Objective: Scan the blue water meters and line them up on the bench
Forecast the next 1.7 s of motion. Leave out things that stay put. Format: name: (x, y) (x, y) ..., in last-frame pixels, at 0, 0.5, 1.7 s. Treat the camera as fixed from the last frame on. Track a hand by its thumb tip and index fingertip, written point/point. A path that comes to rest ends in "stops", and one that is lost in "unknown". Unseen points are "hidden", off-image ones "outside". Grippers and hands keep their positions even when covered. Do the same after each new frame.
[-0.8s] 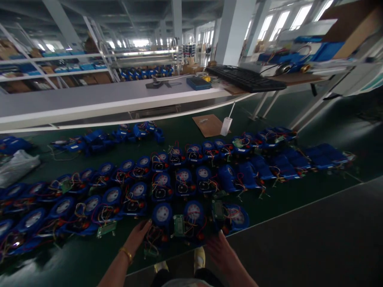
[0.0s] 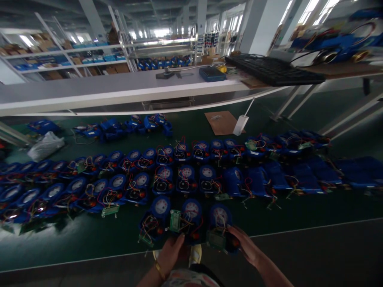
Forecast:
blue water meter: (220, 226) (220, 219) (221, 217)
right hand: (229, 226)/(224, 225) (227, 216)/(224, 216) (193, 211)/(188, 210)

